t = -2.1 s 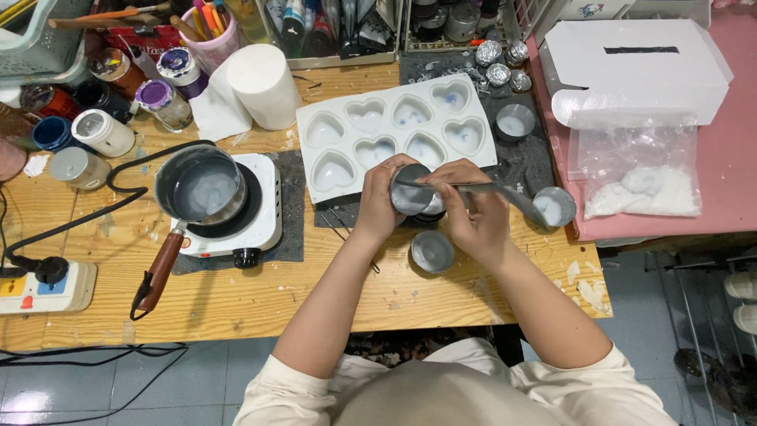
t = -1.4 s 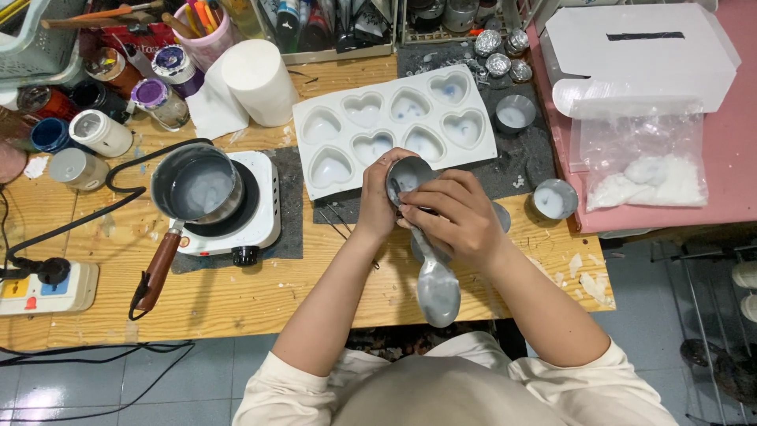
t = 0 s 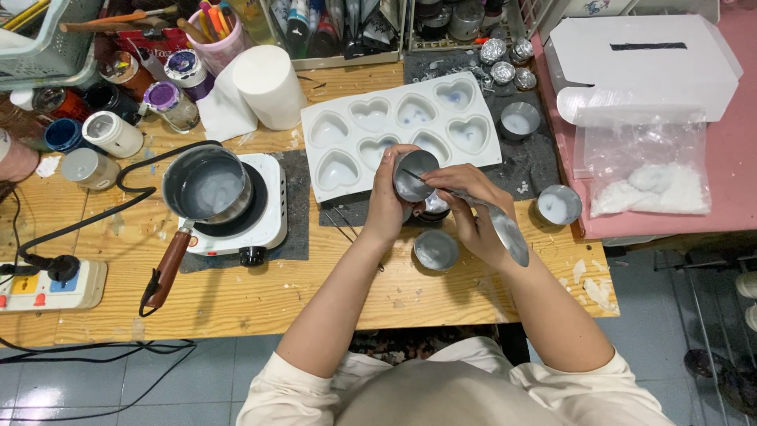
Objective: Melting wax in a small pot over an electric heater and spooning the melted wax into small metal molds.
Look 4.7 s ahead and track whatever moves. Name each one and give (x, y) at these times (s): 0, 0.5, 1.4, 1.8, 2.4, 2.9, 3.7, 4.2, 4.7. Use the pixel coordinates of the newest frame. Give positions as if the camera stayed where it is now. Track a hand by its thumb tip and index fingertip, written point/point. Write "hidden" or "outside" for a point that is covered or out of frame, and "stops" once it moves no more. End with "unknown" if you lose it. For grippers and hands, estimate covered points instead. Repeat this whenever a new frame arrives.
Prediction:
metal spoon: (478, 205) (469, 214) (474, 217) (478, 214) (459, 223) (467, 218) (465, 217) (483, 203) (475, 222)
left hand: (385, 151)/(420, 156) (384, 152)/(420, 162) (394, 158)/(428, 177) (396, 160)/(427, 179) (391, 159)/(420, 182) (385, 159)/(417, 178) (389, 160)/(421, 178) stops
right hand: (441, 192)/(431, 180) (431, 199)/(432, 190) (439, 194)/(438, 190) (445, 188)/(443, 189) (426, 199)/(426, 196) (431, 194)/(431, 190) (435, 196)/(432, 193) (441, 193)/(446, 190) (440, 194)/(441, 196)

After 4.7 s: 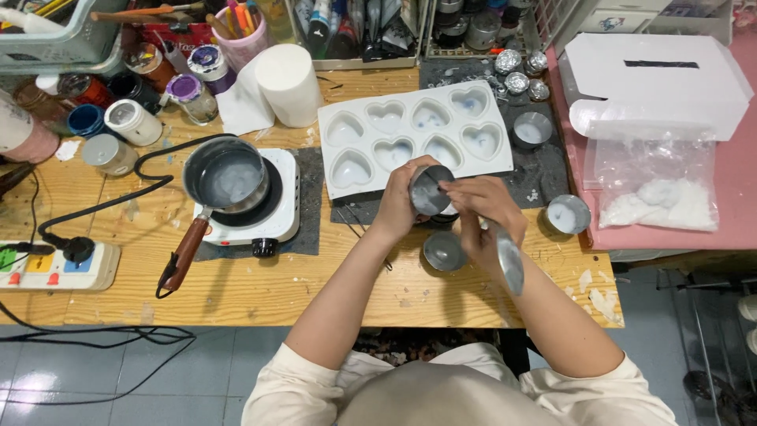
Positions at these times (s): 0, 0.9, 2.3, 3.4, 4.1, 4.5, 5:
metal spoon: (488, 225) (472, 226) (491, 217) (469, 238) (481, 228) (475, 225) (484, 217)
right hand: (455, 196)/(456, 197) (445, 201)/(441, 202) (450, 198)/(454, 193) (437, 211)/(435, 211) (446, 206)/(445, 202) (440, 199)/(442, 198) (454, 193)/(454, 190)

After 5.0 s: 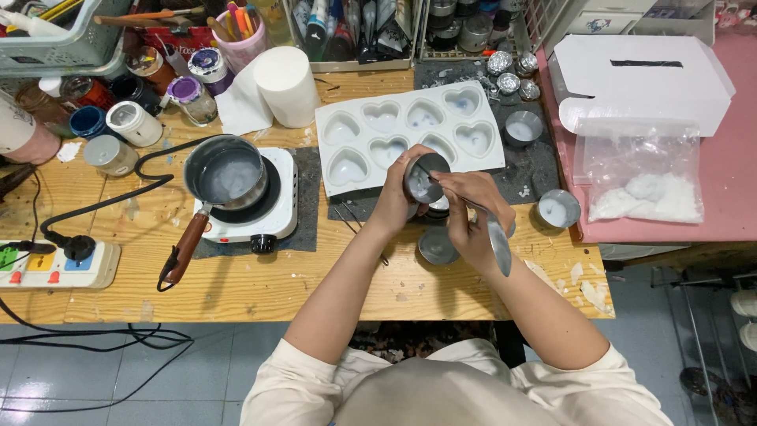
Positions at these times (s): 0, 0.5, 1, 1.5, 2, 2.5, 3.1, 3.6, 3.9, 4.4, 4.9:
left hand: (402, 153)/(435, 170) (385, 150)/(426, 151) (392, 152)/(427, 166) (394, 153)/(423, 165) (392, 153)/(421, 166) (393, 153)/(421, 171) (396, 156)/(426, 169) (388, 154)/(418, 160) (390, 152)/(419, 164) (392, 154)/(421, 170) (391, 154)/(419, 170)
right hand: (448, 186)/(447, 182) (449, 183)/(445, 182) (441, 189)/(443, 189) (447, 183)/(449, 182) (440, 198)/(436, 193) (439, 199)/(443, 199) (439, 187)/(445, 187) (435, 200)/(437, 197) (435, 199)/(436, 199) (433, 192)/(433, 190) (433, 187)/(435, 188)

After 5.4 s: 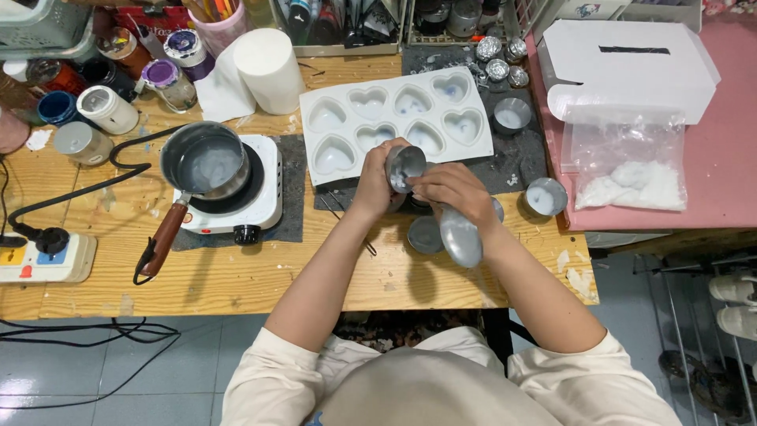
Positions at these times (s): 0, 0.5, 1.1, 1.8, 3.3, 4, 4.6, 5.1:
small round metal mold: (406, 169) (405, 169) (411, 174) (410, 178) (415, 186) (413, 184) stops
metal spoon: (442, 212) (455, 206) (475, 207) (472, 202) (469, 220) (466, 213) (456, 215) (470, 195)
left hand: (382, 142)/(411, 158) (387, 142)/(413, 162) (390, 143)/(419, 161) (391, 147)/(417, 170) (400, 153)/(427, 168) (403, 153)/(418, 182) (399, 152)/(410, 183) (396, 152)/(412, 179)
right hand: (418, 197)/(419, 192) (426, 192)/(427, 187) (439, 188)/(440, 182) (436, 184)/(438, 183) (434, 189)/(437, 186) (429, 189)/(430, 183) (428, 190)/(425, 189) (436, 176)/(434, 174)

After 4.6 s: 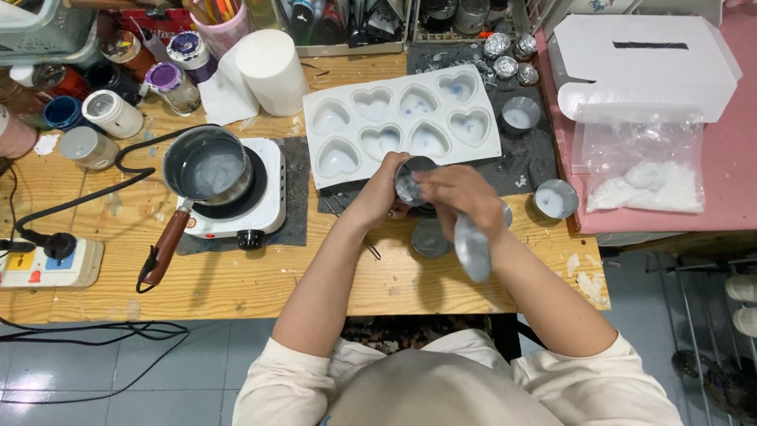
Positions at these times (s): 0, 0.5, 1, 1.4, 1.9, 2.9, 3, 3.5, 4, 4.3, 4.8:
small round metal mold: (414, 181) (414, 181) (416, 182) (412, 179) (416, 179) (414, 166) (414, 164) (200, 102) (176, 116) (178, 120) (145, 121)
metal spoon: (458, 219) (472, 199) (462, 212) (452, 217) (464, 220) (479, 201) (485, 200) (288, 97) (257, 105) (248, 101) (244, 96)
left hand: (401, 152)/(412, 184) (398, 152)/(414, 179) (395, 153)/(422, 167) (395, 150)/(420, 168) (398, 150)/(424, 164) (381, 139)/(419, 149) (373, 145)/(408, 142) (203, 119)/(193, 75) (182, 138)/(169, 88) (182, 146)/(170, 88) (155, 156)/(139, 91)
right hand: (429, 193)/(426, 192) (438, 178)/(435, 177) (427, 192)/(429, 190) (419, 190)/(420, 188) (427, 194)/(429, 192) (445, 186)/(448, 181) (450, 186)/(455, 182) (236, 107)/(233, 99) (227, 118)/(231, 111) (218, 117)/(221, 111) (215, 109)/(216, 102)

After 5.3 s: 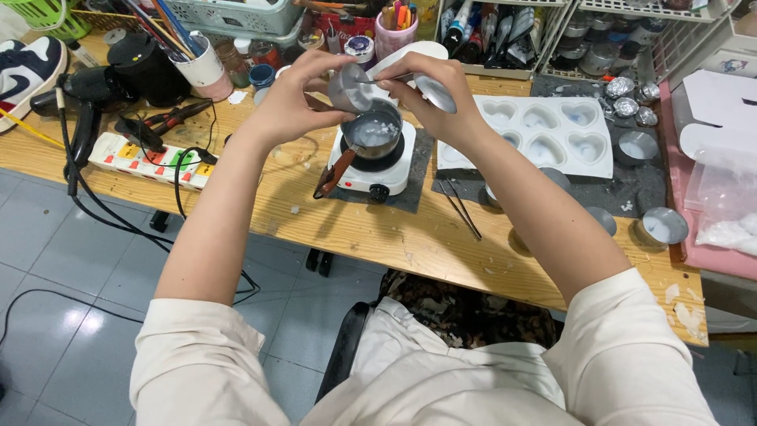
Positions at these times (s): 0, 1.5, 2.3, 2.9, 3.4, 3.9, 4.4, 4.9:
small round metal mold: (351, 89) (361, 100) (368, 98) (362, 93) (362, 99) (361, 98) (385, 80) (372, 101)
metal spoon: (412, 82) (403, 118) (402, 132) (399, 124) (401, 124) (423, 112) (532, 78) (439, 71)
left hand: (350, 122)/(357, 60) (344, 109)/(366, 86) (345, 108)/(371, 83) (352, 112)/(362, 76) (347, 110)/(364, 83) (347, 93)/(372, 85) (397, 116)/(380, 50) (370, 125)/(370, 71)
right hand: (383, 86)/(381, 78) (384, 116)/(384, 108) (393, 127)/(383, 114) (382, 119)/(379, 109) (387, 124)/(383, 113) (397, 118)/(397, 111) (496, 78)/(497, 78) (421, 77)/(423, 76)

